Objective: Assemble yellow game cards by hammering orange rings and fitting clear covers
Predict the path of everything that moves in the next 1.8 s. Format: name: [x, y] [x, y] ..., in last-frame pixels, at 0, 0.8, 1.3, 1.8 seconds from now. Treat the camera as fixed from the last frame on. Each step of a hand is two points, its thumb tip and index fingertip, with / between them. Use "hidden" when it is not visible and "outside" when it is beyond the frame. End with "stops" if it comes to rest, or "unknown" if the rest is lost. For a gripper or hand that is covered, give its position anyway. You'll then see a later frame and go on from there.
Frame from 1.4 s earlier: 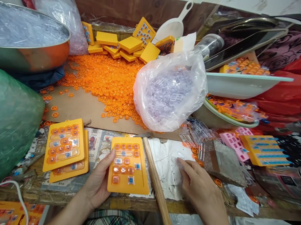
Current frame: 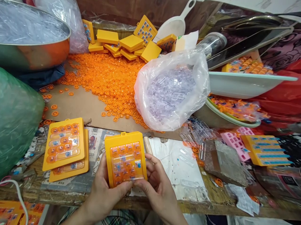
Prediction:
clear plastic cover: hidden hidden [158, 144] [135, 172]
left hand: [132, 177]/[118, 158] [134, 175]/[122, 150] [131, 174]/[122, 150] [131, 181]/[116, 160]
right hand: [138, 174]/[144, 155] [162, 107]/[160, 104] [154, 145]/[157, 128] [140, 174]/[143, 168]

